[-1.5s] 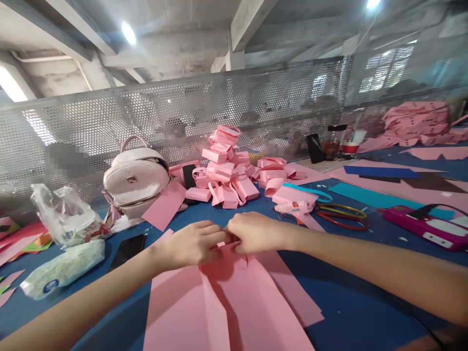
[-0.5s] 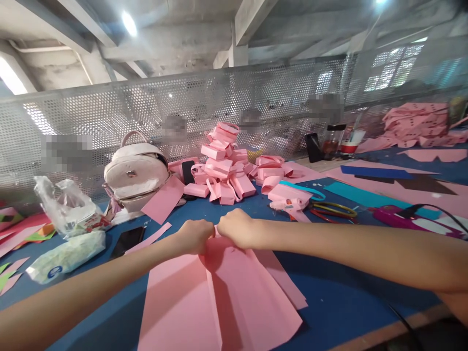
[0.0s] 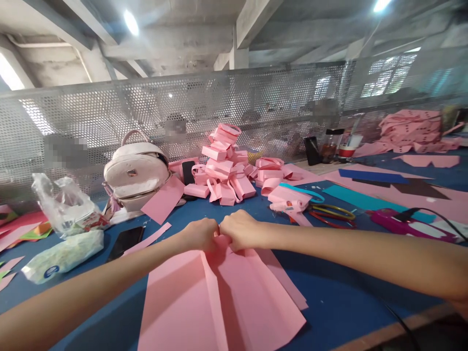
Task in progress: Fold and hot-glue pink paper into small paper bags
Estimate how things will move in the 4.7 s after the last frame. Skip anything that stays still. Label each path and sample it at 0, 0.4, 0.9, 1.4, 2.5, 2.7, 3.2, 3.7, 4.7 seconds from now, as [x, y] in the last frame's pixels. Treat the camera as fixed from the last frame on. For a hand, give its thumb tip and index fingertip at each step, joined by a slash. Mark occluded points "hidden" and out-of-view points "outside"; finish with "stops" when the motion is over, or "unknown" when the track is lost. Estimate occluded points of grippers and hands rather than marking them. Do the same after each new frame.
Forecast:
creased pink paper bag sheet: [250, 294] [246, 298] [247, 301] [245, 301] [252, 293] [237, 300] [218, 287] [214, 270] [222, 270]
left hand: [218, 247]/[217, 238] [211, 249]/[211, 238] [211, 253]/[210, 243] [213, 258]/[211, 249] [208, 249]/[206, 242] [208, 247]/[206, 241] [200, 231]/[201, 231] [193, 235]/[194, 237] [186, 236]/[189, 240]
right hand: [236, 246]/[230, 239] [246, 245]/[235, 243] [236, 252]/[227, 250] [242, 251]/[236, 255] [221, 245]/[221, 242] [216, 247]/[217, 244] [227, 235]/[222, 234] [212, 234]/[214, 237] [224, 230]/[220, 233]

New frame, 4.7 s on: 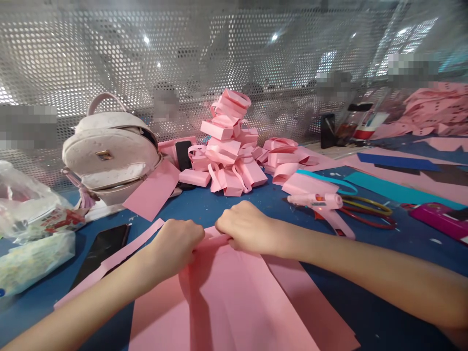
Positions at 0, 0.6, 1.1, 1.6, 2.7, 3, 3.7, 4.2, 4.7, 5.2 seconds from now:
creased pink paper bag sheet: [238, 295] [242, 297] [241, 292] [245, 285] [193, 268] [201, 262] [207, 266] [228, 282] stops
left hand: [184, 245]/[189, 249] [181, 241]/[185, 251] [204, 227]/[193, 243] [198, 225]/[185, 234] [202, 208]/[214, 206] [200, 208]/[209, 192] [212, 225]/[222, 201] [200, 228]/[191, 242] [201, 230]/[195, 234] [199, 230]/[195, 240]
right hand: [236, 237]/[230, 239] [239, 236]/[235, 242] [222, 221]/[229, 228] [237, 212]/[234, 223] [224, 216]/[228, 222] [231, 210]/[227, 209] [224, 202]/[231, 212] [223, 219]/[223, 228] [227, 222]/[239, 228] [222, 221]/[226, 229]

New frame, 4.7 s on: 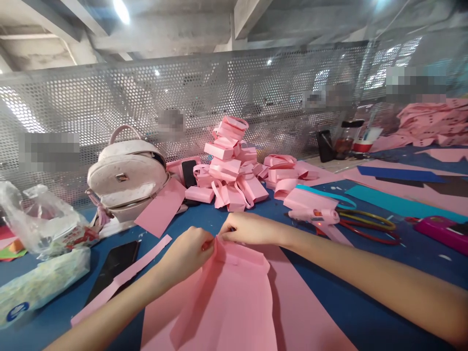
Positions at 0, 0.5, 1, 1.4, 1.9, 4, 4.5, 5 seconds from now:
creased pink paper bag sheet: [230, 297] [231, 296] [244, 293] [249, 300] [252, 300] [205, 244] [201, 242] [200, 240]
left hand: [205, 246]/[199, 249] [203, 246]/[199, 255] [227, 281]/[234, 281] [234, 290]/[243, 273] [246, 303]/[251, 284] unknown
right hand: [228, 237]/[239, 243] [224, 237]/[229, 245] [230, 239]/[231, 243] [228, 242]/[232, 248] [228, 242]/[233, 247] [249, 274]/[232, 249] [230, 261]/[223, 245] [231, 269]/[230, 236]

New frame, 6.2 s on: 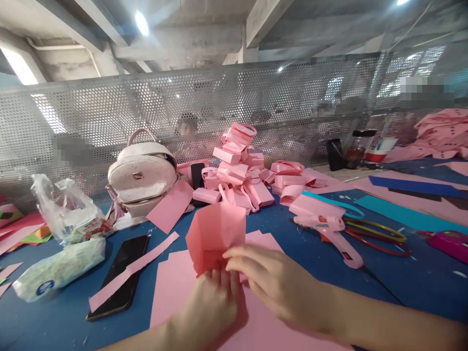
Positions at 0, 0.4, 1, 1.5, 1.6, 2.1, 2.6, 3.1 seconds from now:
creased pink paper bag sheet: [216, 237] [217, 244] [219, 239] [222, 239] [220, 239] [221, 244] [225, 245] [228, 248]
left hand: [226, 288]/[234, 283] [235, 323]/[236, 291] [236, 313]/[236, 292] [234, 320]/[233, 292] [233, 318]/[232, 291] [231, 312]/[228, 274] [225, 309]/[223, 268] [226, 313]/[226, 271]
right hand: [250, 275]/[228, 274] [235, 316]/[216, 285] [234, 285]/[221, 268] [228, 263]/[226, 273] [229, 267]/[227, 277] [243, 285]/[229, 274] [243, 286]/[229, 272] [238, 285]/[229, 268]

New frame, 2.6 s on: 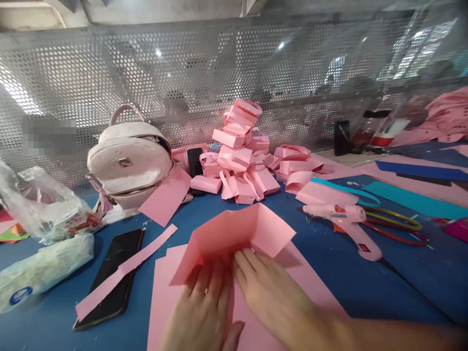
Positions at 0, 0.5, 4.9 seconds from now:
creased pink paper bag sheet: [230, 240] [233, 242] [217, 232]
pink hot glue gun: [345, 220] [345, 220] [264, 271]
left hand: [235, 313]/[231, 268] [236, 316]/[234, 270] [231, 310]/[235, 280]
right hand: [252, 284]/[235, 268] [246, 283]/[236, 264] [265, 341]/[270, 326]

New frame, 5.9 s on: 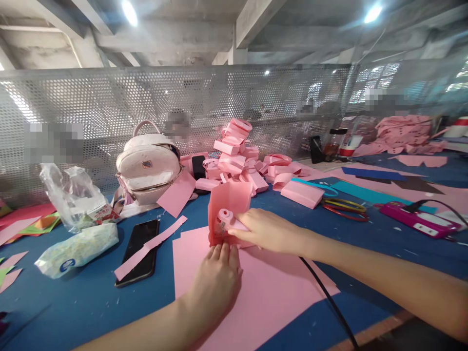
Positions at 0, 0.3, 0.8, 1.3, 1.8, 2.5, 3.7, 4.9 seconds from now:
creased pink paper bag sheet: [224, 205] [226, 205] [226, 206] [227, 206] [229, 211] [232, 213] [231, 215] [232, 218]
pink hot glue gun: [230, 221] [231, 222] [231, 223] [236, 221] [242, 223] [248, 221] [247, 222] [256, 224]
right hand: [233, 229]/[243, 238] [231, 228]/[241, 238] [237, 231]/[238, 235] [242, 230]/[249, 239] [249, 229]/[260, 241] [256, 226]/[267, 238] [256, 228]/[262, 241] [264, 227]/[277, 240]

